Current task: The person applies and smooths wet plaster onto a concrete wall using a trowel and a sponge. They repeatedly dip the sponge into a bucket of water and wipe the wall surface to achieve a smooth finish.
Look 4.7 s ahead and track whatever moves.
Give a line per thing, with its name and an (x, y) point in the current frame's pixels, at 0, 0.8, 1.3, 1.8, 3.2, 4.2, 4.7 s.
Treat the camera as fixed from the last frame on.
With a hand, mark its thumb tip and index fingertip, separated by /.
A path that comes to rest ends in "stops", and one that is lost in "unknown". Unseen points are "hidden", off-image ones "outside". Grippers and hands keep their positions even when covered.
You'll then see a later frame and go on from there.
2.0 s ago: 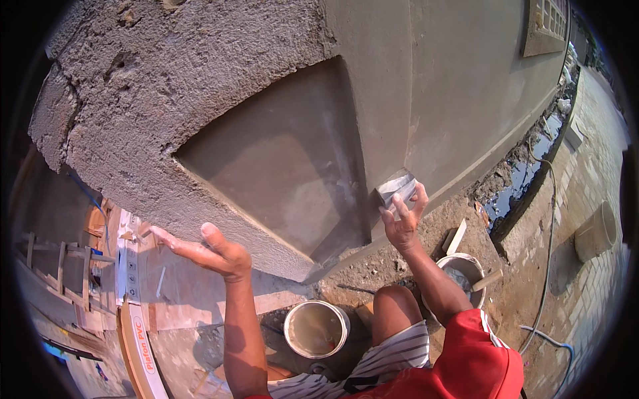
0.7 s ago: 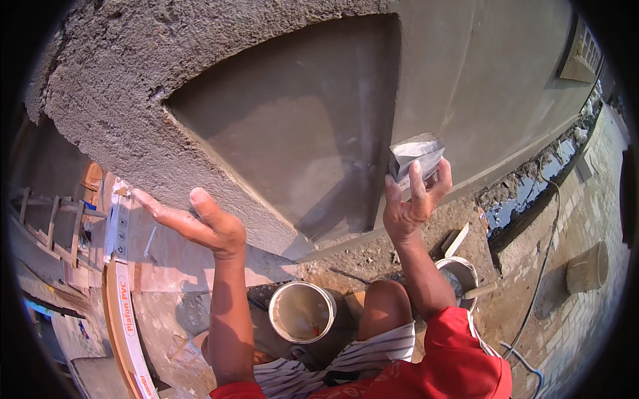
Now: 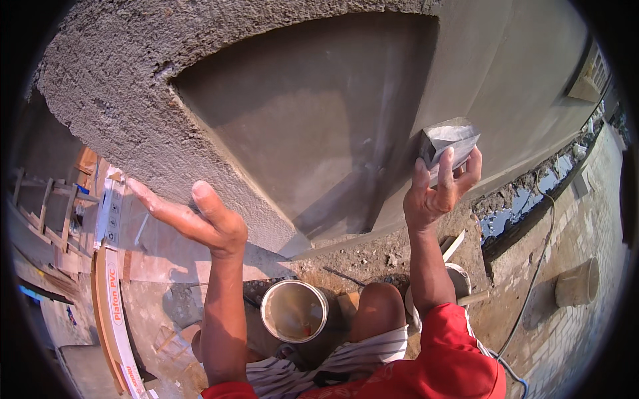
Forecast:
gray rectangular sponge block: (449, 143) (456, 131) (447, 129) (414, 191) (393, 227) (395, 219) (390, 227)
left hand: (198, 183)/(134, 181) (198, 180)/(138, 180) (198, 176)/(144, 173) (198, 175)/(140, 172) (201, 171)/(138, 163) (160, 163)/(106, 163) (161, 159)/(104, 162)
right hand: (421, 166)/(440, 152) (426, 145)/(455, 127) (417, 145)/(438, 126) (390, 199)/(404, 191) (388, 222)/(405, 220) (377, 218)/(398, 217) (376, 226)/(393, 227)

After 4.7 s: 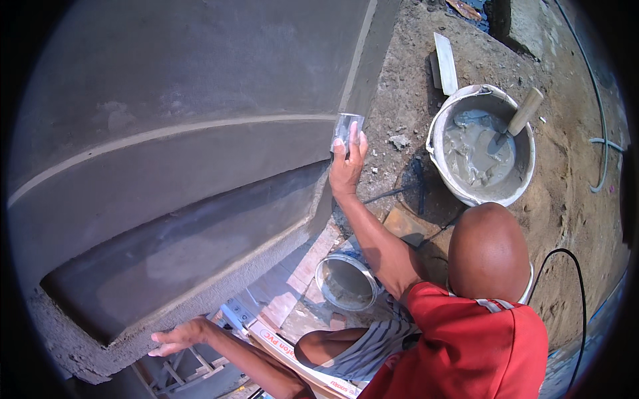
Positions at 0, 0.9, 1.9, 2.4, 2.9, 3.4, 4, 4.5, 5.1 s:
gray rectangular sponge block: (346, 131) (348, 164) (335, 191) (346, 144) (345, 143) (342, 159) (359, 129) (327, 227) (343, 188)
left hand: (149, 336)/(150, 350) (151, 338)/(150, 352) (148, 333)/(147, 349) (152, 337)/(151, 355) (152, 339)/(151, 355) (153, 338)/(152, 354) (178, 355)/(168, 358) (299, 300)/(284, 297) (291, 313)/(277, 308)
right hand: (333, 148)/(349, 127) (339, 170)/(359, 157) (333, 187)/(347, 179) (346, 148)/(360, 137) (343, 147)/(360, 132) (340, 162)/(356, 148) (351, 140)/(367, 128) (326, 220)/(337, 218) (343, 182)/(356, 175)

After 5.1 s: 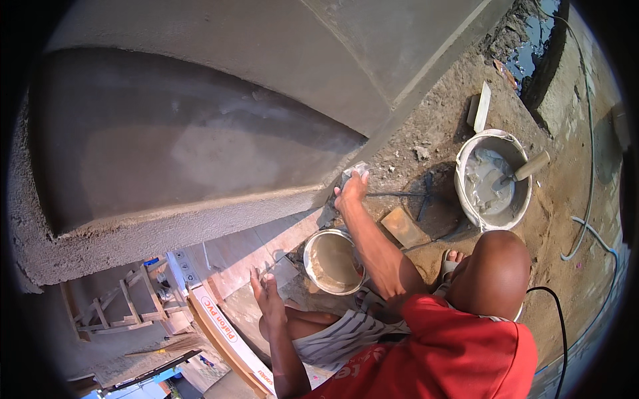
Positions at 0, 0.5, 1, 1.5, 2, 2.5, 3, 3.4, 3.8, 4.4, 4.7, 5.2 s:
gray rectangular sponge block: (355, 174) (347, 94) (381, 135) (371, 137) (388, 126) (393, 128) (378, 132) (381, 126) (400, 146) (396, 117) (392, 134) (374, 133)
left hand: (268, 278)/(251, 269) (193, 280)/(179, 273) (125, 269)/(118, 263) (129, 260)/(123, 272) (132, 250)/(123, 267) (136, 248)/(127, 264) (137, 247)/(128, 266) (136, 247)/(127, 266) (148, 248)/(128, 260) (210, 306)/(187, 298) (216, 297)/(193, 288) (238, 291)/(212, 281)
right hand: (360, 168)/(370, 167) (322, 119)/(351, 89) (370, 143)/(390, 132) (368, 142)/(390, 129) (381, 132)/(403, 124) (386, 129)/(399, 127) (375, 133)/(395, 127) (379, 131)/(397, 122) (405, 139)/(407, 140) (389, 120)/(403, 110) (385, 132)/(403, 127) (366, 140)/(388, 128)

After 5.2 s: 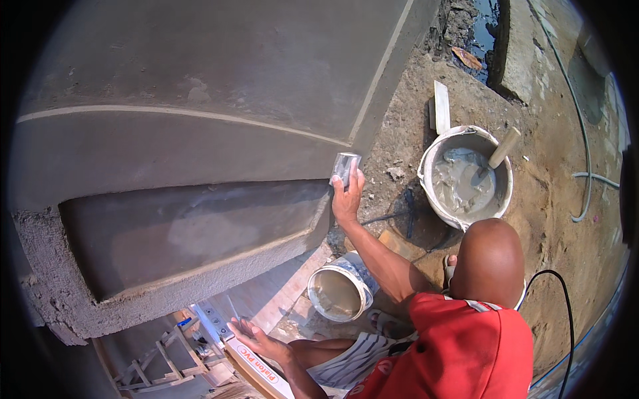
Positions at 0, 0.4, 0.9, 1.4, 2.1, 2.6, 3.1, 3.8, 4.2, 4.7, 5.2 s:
gray rectangular sponge block: (345, 168) (352, 170) (357, 165) (353, 155) (368, 131) (345, 129) (370, 152) (354, 155) (385, 122) (370, 130) (335, 114)
left hand: (251, 328)/(230, 323) (264, 325)/(241, 320) (295, 314)/(265, 306) (307, 316)/(280, 308) (175, 309)/(163, 310) (171, 302)/(167, 308) (165, 298)/(160, 308) (164, 298)/(161, 311) (170, 294)/(164, 306) (168, 295)/(157, 304) (168, 291)/(156, 303)
right hand: (338, 176)/(357, 159) (347, 174)/(366, 160) (352, 169)/(370, 158) (341, 166)/(358, 149) (373, 127)/(370, 120) (350, 124)/(349, 109) (367, 157)/(381, 141) (348, 166)/(367, 147) (392, 120)/(388, 113) (373, 123)/(370, 118) (337, 103)/(335, 93)

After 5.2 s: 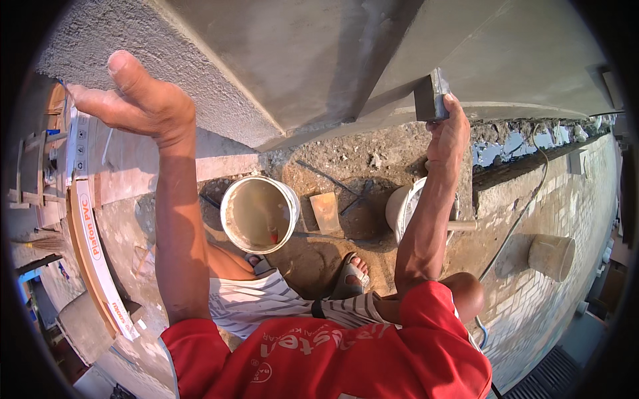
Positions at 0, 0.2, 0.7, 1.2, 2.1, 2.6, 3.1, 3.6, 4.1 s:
gray rectangular sponge block: (431, 97) (487, 97) (389, 115) (384, 109) (384, 113) (384, 158) (367, 183) (330, 147) (328, 126)
left hand: (127, 47)/(70, 67) (124, 51)/(69, 76) (98, 69)/(62, 91) (96, 62)/(64, 86) (121, 59)/(69, 82) (157, 48)/(93, 60) (345, 194)/(357, 167) (322, 142)/(329, 137) (332, 119)/(311, 114)
right hand: (451, 99)/(444, 88) (490, 108)/(496, 94) (378, 118)/(398, 121) (370, 112)/(396, 114) (385, 115)/(411, 110) (401, 163)/(390, 149) (395, 182)/(362, 168) (460, 187)/(456, 169) (468, 198)/(465, 178)

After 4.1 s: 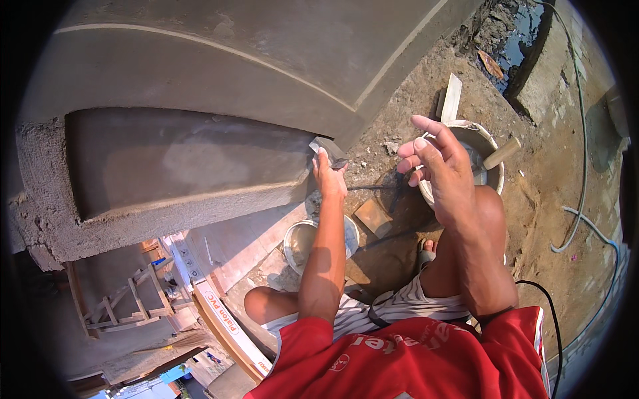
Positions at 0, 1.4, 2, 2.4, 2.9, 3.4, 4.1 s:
gray rectangular sponge block: (329, 153) (312, 146) (287, 154) (327, 151) (333, 150) (304, 143) (281, 167)
left hand: (320, 149)/(315, 151) (298, 141)/(303, 136) (272, 152)/(278, 143) (319, 147)/(313, 151) (322, 144)/(316, 150) (288, 138)/(293, 135) (257, 177)/(281, 151)
right hand: (420, 142)/(415, 121) (433, 139)/(422, 119) (434, 135)/(425, 117) (439, 137)/(430, 119) (437, 137)/(428, 119) (424, 132)/(415, 114) (410, 115)/(405, 103)

